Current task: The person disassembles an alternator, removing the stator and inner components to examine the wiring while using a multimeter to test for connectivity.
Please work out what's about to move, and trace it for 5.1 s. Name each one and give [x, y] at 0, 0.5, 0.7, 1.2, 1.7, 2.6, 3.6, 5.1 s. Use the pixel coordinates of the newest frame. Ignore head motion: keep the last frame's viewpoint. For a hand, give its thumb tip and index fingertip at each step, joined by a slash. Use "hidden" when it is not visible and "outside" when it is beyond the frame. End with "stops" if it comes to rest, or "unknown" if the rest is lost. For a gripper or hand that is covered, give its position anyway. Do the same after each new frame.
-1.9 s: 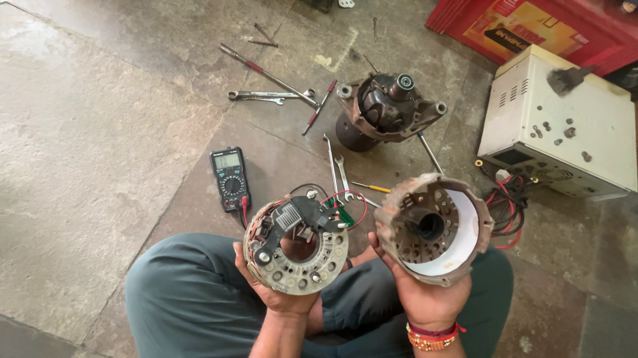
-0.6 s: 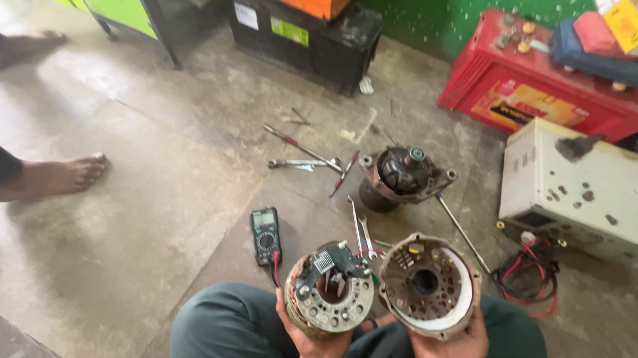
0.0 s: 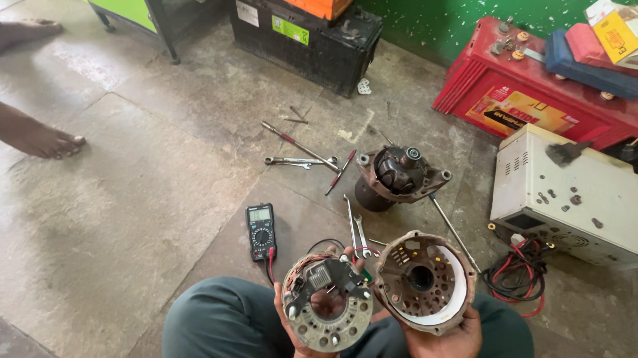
copper-wound stator with attached rectifier: [327, 300] [323, 286] [331, 276] [342, 278] [346, 303] [351, 292] [344, 285] [337, 274]
round metal alternator cover with white lining: [426, 281] [429, 275] [440, 272] [494, 267] [488, 266] [529, 274] hidden hidden
left hand: [274, 282]/[328, 252] [272, 278]/[319, 245] [281, 284]/[319, 257] [293, 279]/[330, 255] [289, 280]/[347, 252] [297, 274]/[342, 251] [293, 275]/[332, 253] [290, 269]/[325, 248]
right hand: [462, 293]/[444, 260] [484, 294]/[459, 251] [494, 304]/[465, 246] [545, 310]/[520, 238] [548, 310]/[509, 237] [573, 302]/[544, 246] [397, 254]/[357, 246] [354, 259]/[352, 219]

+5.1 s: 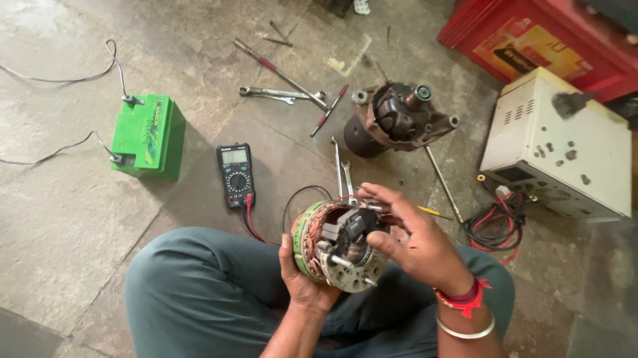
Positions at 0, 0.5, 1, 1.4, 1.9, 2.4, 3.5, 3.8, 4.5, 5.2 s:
copper-wound stator with attached rectifier: [339, 246] [331, 232] [334, 227] [327, 231] [299, 244] [292, 250] [272, 251] [286, 245] [325, 240] [333, 250]
left hand: [281, 234]/[321, 210] [279, 228]/[315, 202] [306, 235]/[304, 192] [293, 247]/[283, 195] [234, 256]/[258, 196] [208, 254]/[241, 201] [177, 259]/[202, 207] [204, 251]/[232, 192] [292, 243]/[300, 209] [281, 229]/[311, 183]
right hand: [366, 236]/[364, 185] [370, 238]/[370, 181] [368, 247]/[363, 189] [368, 258]/[362, 193] [332, 299]/[357, 209] [309, 312]/[356, 231] [288, 318]/[348, 243] [341, 287]/[367, 219] [346, 255]/[350, 253] [325, 213]/[305, 184]

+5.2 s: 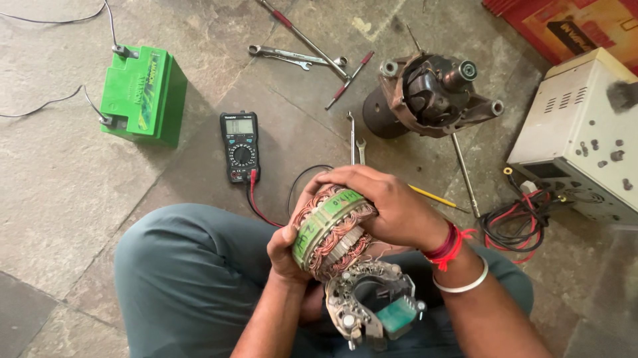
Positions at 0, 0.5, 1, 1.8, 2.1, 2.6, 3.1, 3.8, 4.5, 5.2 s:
copper-wound stator with attached rectifier: [344, 251] [331, 155] [325, 145] [323, 140] [323, 144] [325, 146] [350, 148] stops
small green battery: [144, 95] [144, 95] [144, 95] [144, 95] [144, 95] [144, 95] [144, 95] [222, 131] stops
thin black battery wire: [80, 20] [80, 20] [80, 20] [80, 20] [80, 20] [80, 20] [80, 20] [80, 20] [228, 53] [289, 144]
thin black battery wire: [40, 107] [40, 107] [40, 107] [40, 107] [40, 107] [40, 107] [40, 107] [40, 107] [40, 107] [262, 150]
left hand: [289, 227]/[325, 171] [289, 186]/[269, 172] [345, 213]/[314, 186] [373, 250]/[330, 211] [369, 235]/[343, 203] [366, 236]/[334, 195] [288, 220]/[267, 179] [219, 146]/[206, 96] [292, 89]/[276, 56] [372, 186]/[378, 156]
right hand: [340, 211]/[320, 177] [354, 136]/[357, 104] [342, 130]/[349, 107] [336, 129]/[350, 108] [333, 130]/[347, 107] [333, 139]/[350, 101] [376, 209]/[375, 162] [358, 193]/[362, 159] [354, 184]/[357, 156] [404, 136]/[381, 126]

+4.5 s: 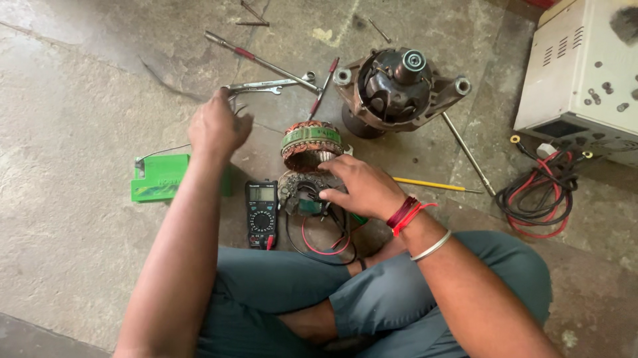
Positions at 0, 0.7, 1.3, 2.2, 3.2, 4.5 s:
thin black battery wire: [189, 96] [247, 175] [262, 167] [278, 154] [261, 163] [259, 170]
thin black battery wire: [169, 149] [210, 188] [213, 195] [173, 175] [173, 184] [181, 193]
left hand: [248, 116]/[226, 89] [317, 198]/[320, 166] [315, 196]/[326, 170] [257, 162]/[272, 138] [254, 146]/[252, 141] [267, 166]/[262, 164]
right hand: [322, 194]/[321, 165] [344, 140]/[323, 134] [386, 118]/[367, 138] [385, 134]/[377, 126] [347, 168]/[349, 165] [339, 162]/[338, 160]

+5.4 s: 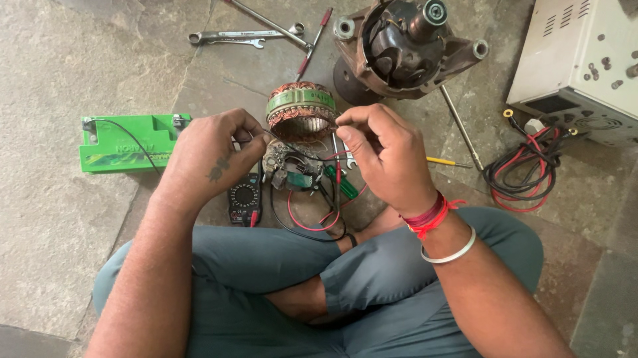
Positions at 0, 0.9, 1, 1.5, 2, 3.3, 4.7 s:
copper-wound stator with attached rectifier: [300, 129] [302, 126] [302, 125] [303, 125] [288, 99] [281, 94] [281, 94]
thin black battery wire: [289, 146] [268, 129] [268, 127] [270, 127] [232, 101] [324, 86] [292, 183]
thin black battery wire: [155, 167] [180, 193] [180, 193] [180, 193] [180, 193] [198, 197] [135, 174]
left hand: [264, 141]/[256, 137] [287, 184]/[272, 152] [283, 178]/[275, 151] [292, 189]/[290, 166] [307, 145]/[284, 123] [203, 126]/[229, 128] [255, 157]/[269, 150]
right hand: [342, 128]/[345, 120] [340, 139]/[345, 131] [339, 139]/[345, 131] [347, 130]/[353, 124] [352, 118]/[354, 115] [461, 70]/[465, 65] [348, 191]/[344, 189]

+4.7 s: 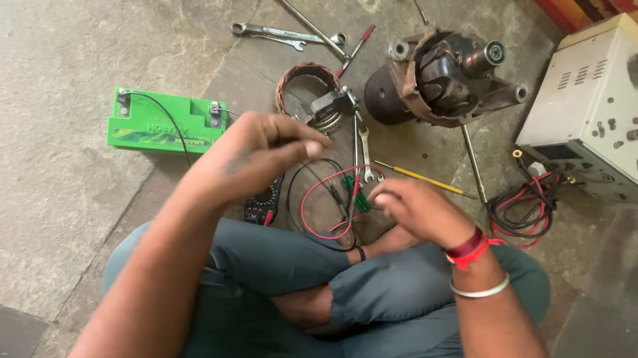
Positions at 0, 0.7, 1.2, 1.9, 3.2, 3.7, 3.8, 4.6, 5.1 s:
thin black battery wire: [324, 184] [310, 193] [307, 189] [310, 197] [312, 195] [313, 198] [313, 198] [319, 186] [327, 176]
thin black battery wire: [185, 151] [180, 174] [179, 175] [179, 176] [192, 159] [194, 166] [194, 167] [204, 169] [214, 168]
left hand: [316, 154]/[326, 149] [302, 129]/[297, 126] [300, 130]/[297, 126] [297, 131]/[293, 128] [296, 102]/[286, 100] [304, 107]/[290, 106] [304, 106]/[290, 106] [299, 80]/[300, 85] [326, 111]/[328, 104]
right hand: [381, 201]/[374, 198] [355, 138]/[355, 134] [351, 141]/[351, 135] [356, 147]/[362, 144] [350, 147]/[354, 142] [350, 138]/[354, 138] [350, 138]/[354, 138] [368, 118]/[369, 115] [383, 116]/[380, 104]

